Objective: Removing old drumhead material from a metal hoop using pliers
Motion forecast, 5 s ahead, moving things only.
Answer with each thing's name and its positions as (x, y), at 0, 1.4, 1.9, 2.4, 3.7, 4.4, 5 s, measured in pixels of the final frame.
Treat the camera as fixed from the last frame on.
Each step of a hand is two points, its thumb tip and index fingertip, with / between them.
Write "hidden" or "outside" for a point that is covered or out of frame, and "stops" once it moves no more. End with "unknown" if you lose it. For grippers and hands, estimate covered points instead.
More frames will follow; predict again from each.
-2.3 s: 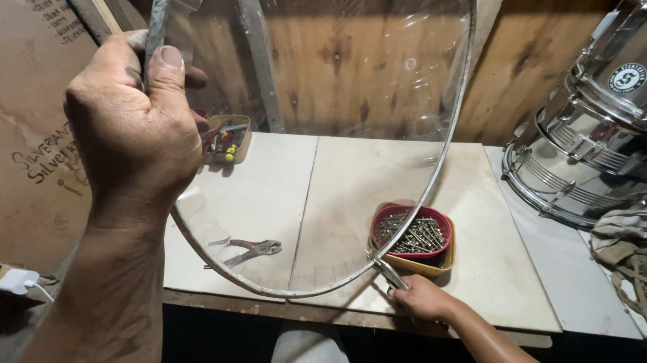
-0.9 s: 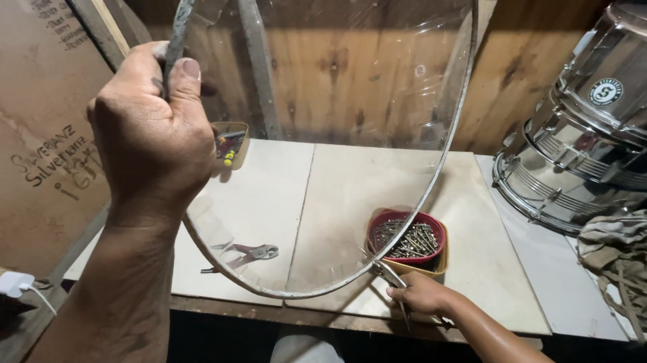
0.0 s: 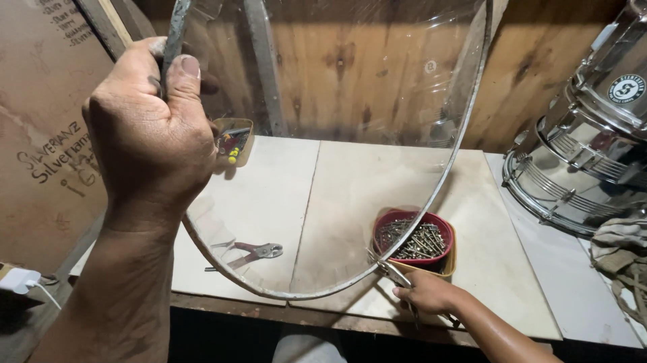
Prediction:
clear drumhead with metal hoop: (326, 113) (327, 115) (291, 134) (314, 125) (328, 128) (304, 130) (313, 133)
left hand: (183, 59)/(194, 61) (185, 173)/(187, 175) (172, 199)/(178, 195) (195, 188)/(205, 191) (202, 191)/(210, 199) (185, 186)/(197, 203) (173, 186)/(191, 200)
right hand: (393, 291)/(393, 285) (392, 291)/(398, 296) (388, 297)/(395, 301) (390, 292)/(400, 299) (393, 292)/(394, 303) (397, 295)/(413, 303) (391, 301)/(404, 308)

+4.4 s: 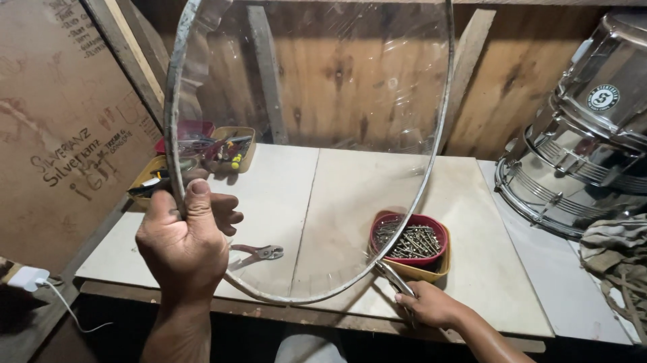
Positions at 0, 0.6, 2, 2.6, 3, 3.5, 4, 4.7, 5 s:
clear drumhead with metal hoop: (307, 131) (315, 133) (310, 135) (312, 134) (315, 135) (319, 137) (309, 130) (301, 137) (318, 135)
left hand: (199, 180)/(208, 197) (190, 179)/(204, 193) (189, 178)/(202, 193) (186, 178)/(200, 193) (189, 176)/(202, 193) (194, 177)/(208, 194) (220, 184)/(208, 177) (229, 236)/(216, 220) (263, 247)/(245, 235)
right hand: (395, 296)/(410, 304) (389, 301)/(401, 308) (396, 303)/(402, 304) (397, 302)/(398, 298) (388, 307)/(393, 304) (387, 307)/(390, 303) (386, 309)/(391, 303) (389, 296)/(396, 301) (388, 296)/(398, 302)

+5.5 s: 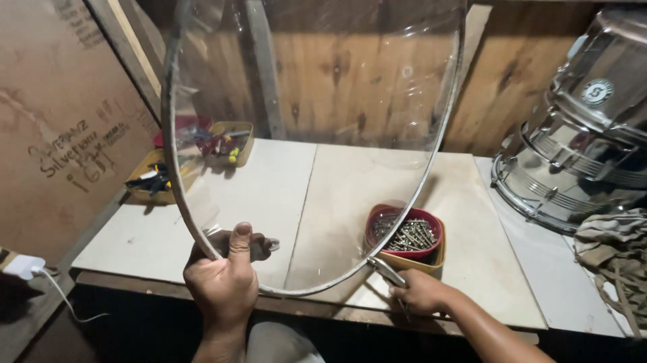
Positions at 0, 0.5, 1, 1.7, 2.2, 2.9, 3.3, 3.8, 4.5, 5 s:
clear drumhead with metal hoop: (311, 123) (296, 129) (316, 127) (312, 127) (291, 130) (294, 129) (314, 127) (323, 123) (310, 129) (316, 128)
left hand: (244, 221)/(254, 241) (235, 225)/(241, 246) (246, 229)/(245, 243) (243, 234)/(241, 250) (223, 228)/(238, 246) (228, 234)/(238, 249) (239, 232)/(239, 244) (245, 232)/(248, 246) (228, 229)/(237, 252) (234, 234)/(237, 253)
right hand: (390, 290)/(398, 294) (386, 290)/(396, 296) (384, 291)/(394, 296) (382, 289)/(387, 294) (381, 291)/(395, 297) (377, 288)/(390, 296) stops

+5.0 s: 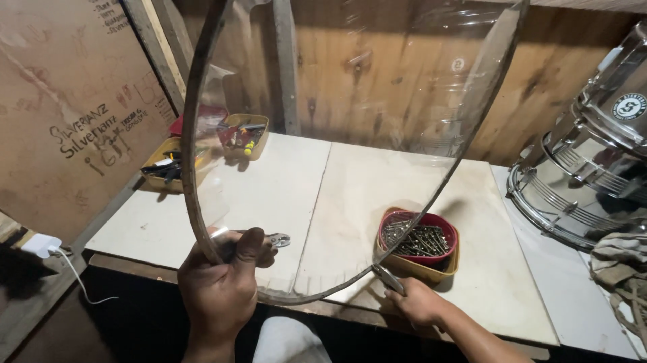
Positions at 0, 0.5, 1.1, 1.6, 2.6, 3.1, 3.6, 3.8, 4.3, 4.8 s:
clear drumhead with metal hoop: (348, 126) (350, 123) (335, 125) (336, 127) (332, 127) (327, 127) (317, 126) (332, 126) stops
left hand: (258, 228)/(259, 247) (257, 223)/(257, 249) (243, 221)/(251, 239) (243, 222)/(252, 242) (234, 224)/(243, 239) (234, 224)/(245, 237) (228, 225)/(236, 241) (236, 225)/(242, 238) (233, 221)/(229, 240) (231, 221)/(239, 238)

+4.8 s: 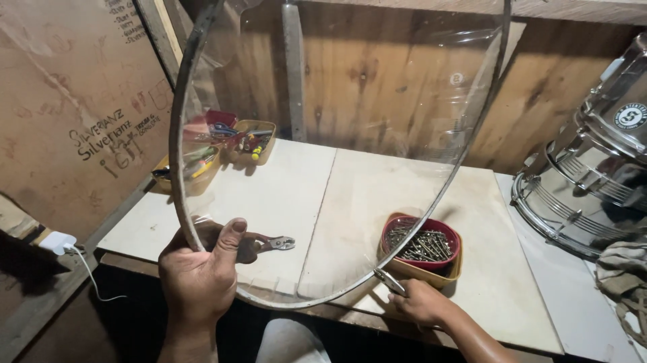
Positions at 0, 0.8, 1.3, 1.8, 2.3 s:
left hand: (240, 220)/(247, 236) (247, 223)/(246, 244) (229, 225)/(233, 237) (230, 224)/(237, 241) (231, 224)/(231, 246)

